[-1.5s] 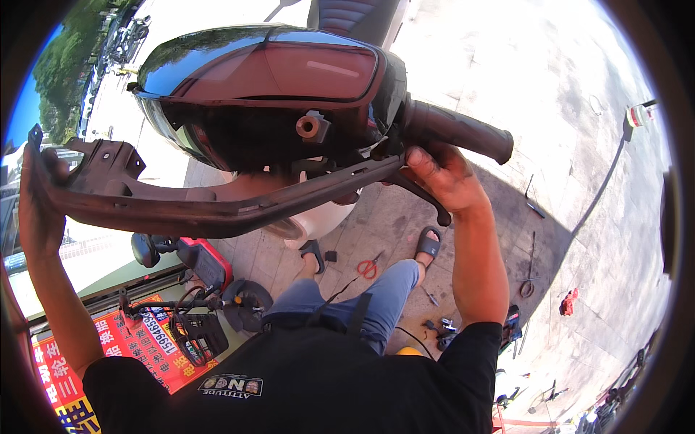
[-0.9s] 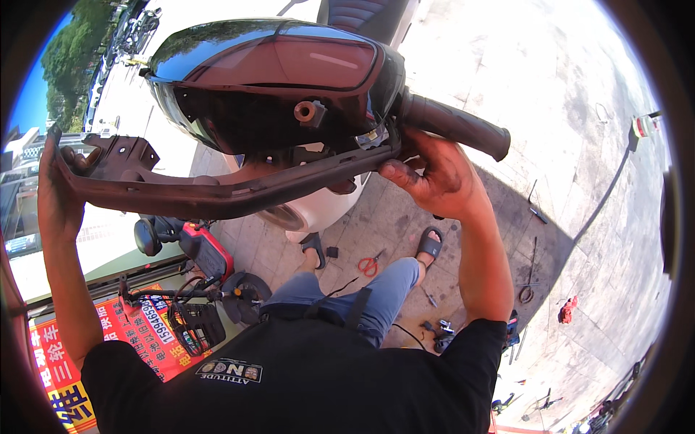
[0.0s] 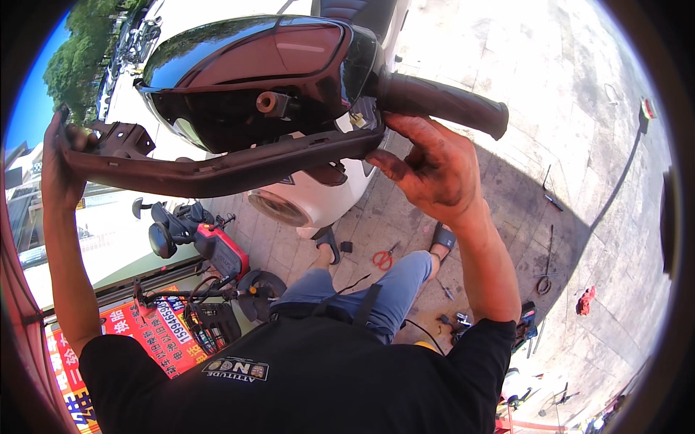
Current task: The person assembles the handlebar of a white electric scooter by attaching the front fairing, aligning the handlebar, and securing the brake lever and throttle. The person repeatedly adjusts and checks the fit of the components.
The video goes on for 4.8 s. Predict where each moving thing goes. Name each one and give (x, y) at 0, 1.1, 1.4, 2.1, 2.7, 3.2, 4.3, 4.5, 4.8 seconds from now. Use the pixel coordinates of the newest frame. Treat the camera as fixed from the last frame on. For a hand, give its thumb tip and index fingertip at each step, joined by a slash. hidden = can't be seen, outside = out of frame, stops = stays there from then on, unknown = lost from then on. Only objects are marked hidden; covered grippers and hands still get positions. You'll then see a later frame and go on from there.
black plastic handlebar cover: (201, 176) (195, 136) (211, 138) (192, 207) (194, 212) (195, 211) (190, 207) (183, 214) (183, 230)
left hand: (58, 115)/(70, 135) (66, 156)/(82, 159) (59, 169)/(73, 159) (57, 228)/(75, 210) (69, 249)/(84, 226) (66, 242)/(83, 216) (57, 250)/(67, 205) (62, 263)/(69, 215) (77, 266)/(84, 219)
right hand: (378, 160)/(386, 116) (410, 134)/(387, 123) (343, 139)/(356, 104) (396, 183)/(390, 144) (427, 203)/(406, 169) (422, 205)/(398, 161) (419, 171)/(405, 130) (428, 164)/(416, 136) (434, 163)/(417, 133)

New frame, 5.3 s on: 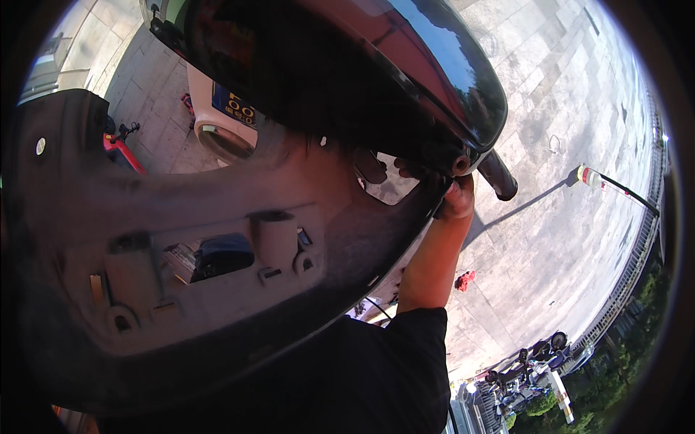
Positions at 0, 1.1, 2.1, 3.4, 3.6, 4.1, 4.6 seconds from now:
black plastic handlebar cover: (206, 226) (239, 112) (240, 70) (225, 176) (244, 217) (272, 312) (325, 341)
right hand: (448, 187)/(433, 133) (428, 142)/(407, 111) (427, 124)/(406, 99) (445, 155)/(426, 97) (446, 164)/(424, 97) (458, 157)/(426, 97) (466, 144)/(424, 85)

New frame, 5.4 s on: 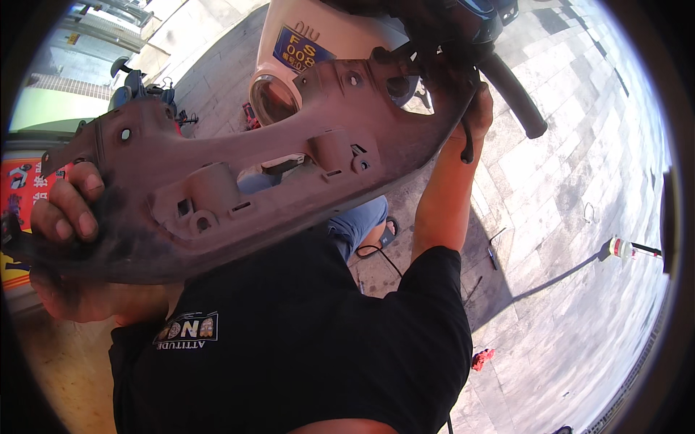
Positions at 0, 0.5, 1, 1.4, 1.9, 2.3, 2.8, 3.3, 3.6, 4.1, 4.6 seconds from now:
black plastic handlebar cover: (261, 154) (245, 112) (263, 49) (287, 34) (305, 26) (299, 27) (300, 33) (303, 31) (303, 31) (296, 52) (307, 51)
left hand: (34, 277)/(57, 232) (40, 177)/(67, 151) (97, 37)/(124, 26) outside outside outside outside outside outside (346, 114)/(355, 106) (403, 142)/(405, 137)
right hand: (489, 88)/(444, 45) (487, 102)/(446, 56) (484, 96)/(462, 56) (459, 87)/(453, 59) (469, 90)/(457, 66) (461, 78)/(446, 58) (460, 76)/(449, 58) (466, 84)/(455, 63) (462, 84)/(451, 59) (441, 81)/(426, 65) (460, 87)/(426, 70)

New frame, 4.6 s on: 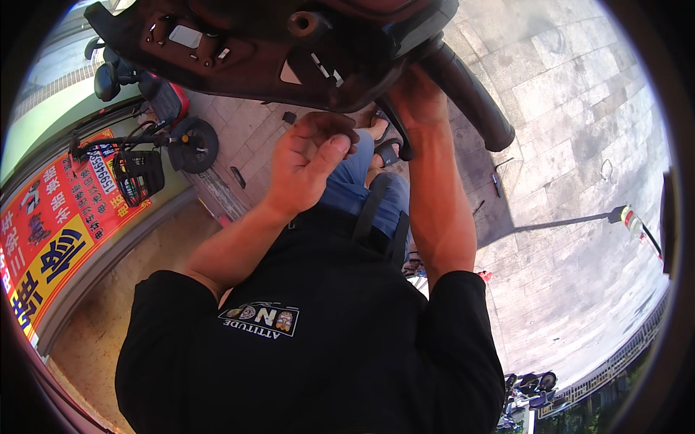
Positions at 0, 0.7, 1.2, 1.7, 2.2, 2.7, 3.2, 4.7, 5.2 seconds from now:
black plastic handlebar cover: (233, 54) (334, 70) (363, 53) (378, 60) (378, 61) (366, 77) outside stops
left hand: (340, 140)/(348, 128) (348, 107)/(301, 81) (354, 103)/(351, 64) (340, 108)/(349, 78) (352, 110)/(353, 86) (361, 110)/(348, 64) (370, 70)/(376, 56) stops
right hand: (426, 55)/(386, 31) (395, 54)/(370, 23) (400, 43)/(372, 21) (413, 50)/(374, 33) (420, 41)/(377, 19) (439, 46)/(413, 33) (423, 62)/(411, 63) (408, 76)/(400, 54) (410, 77)/(397, 65)

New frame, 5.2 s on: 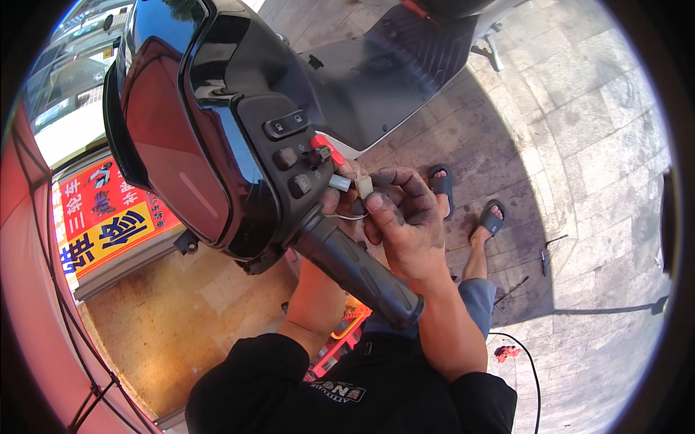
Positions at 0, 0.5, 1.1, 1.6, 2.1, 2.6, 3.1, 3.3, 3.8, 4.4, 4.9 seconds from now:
black plastic handlebar cover: (117, 130) (117, 130) (117, 130) (117, 130) (117, 130) (117, 130) (117, 130) (117, 130) (117, 130) (117, 130) (218, 186)
beige wire connector plug: (365, 187) (353, 194) (354, 204) (353, 205) (352, 209) (350, 208) (354, 205) (353, 203) (345, 201) (353, 166) (371, 168)
white wire connector socket: (340, 182) (337, 188) (332, 192) (331, 190) (329, 195) (329, 194) (335, 196) (334, 194) (333, 194) hidden hidden
left hand: (325, 195)/(339, 173) (315, 189)/(316, 170) (312, 191)/(310, 172) (307, 192)/(310, 176) (303, 188)/(314, 179) (312, 196)/(322, 182) (318, 200)/(328, 183) (321, 202)/(330, 183) (319, 204)/(327, 180) (229, 221)/(263, 184) (241, 169)/(251, 139)
right hand: (367, 202)/(368, 178) (340, 211)/(351, 192) (336, 216)/(350, 192) (339, 217)/(350, 197) (340, 220)/(352, 200) (337, 218)/(350, 203) (340, 216)/(352, 195) (336, 214)/(347, 192) (326, 216)/(339, 186) (374, 192)/(355, 169) (380, 195)/(381, 160)

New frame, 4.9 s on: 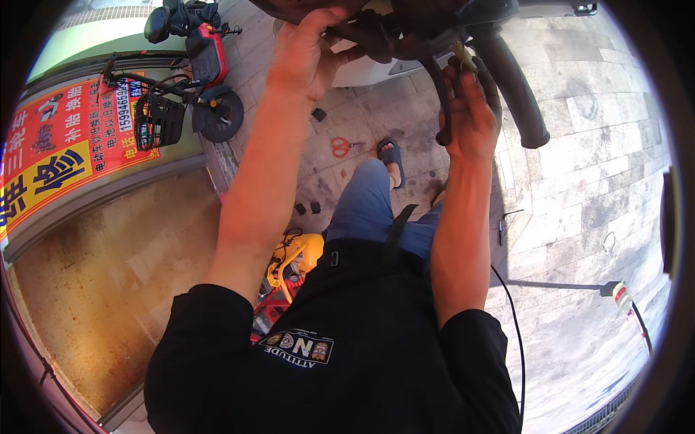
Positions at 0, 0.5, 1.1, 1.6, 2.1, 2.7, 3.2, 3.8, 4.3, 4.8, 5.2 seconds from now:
black plastic handlebar cover: (315, 9) outside outside outside outside outside outside outside (359, 14) outside outside
beige wire connector plug: (462, 54) (459, 48) (463, 45) (448, 37) hidden hidden hidden hidden hidden hidden hidden
left hand: (330, 14)/outside (329, 9)/outside (313, 5)/outside outside outside outside outside (278, 5)/outside outside outside outside
right hand: (470, 74)/(466, 53) (460, 71)/(464, 50) (453, 54)/(467, 49) (462, 50)/(450, 28) (447, 51)/(450, 27) (440, 44)/(443, 21) (443, 41)/(437, 28) (446, 47)/(435, 26) (473, 38)/(461, 13) (470, 36)/(478, 30) (433, 38)/(472, 22)

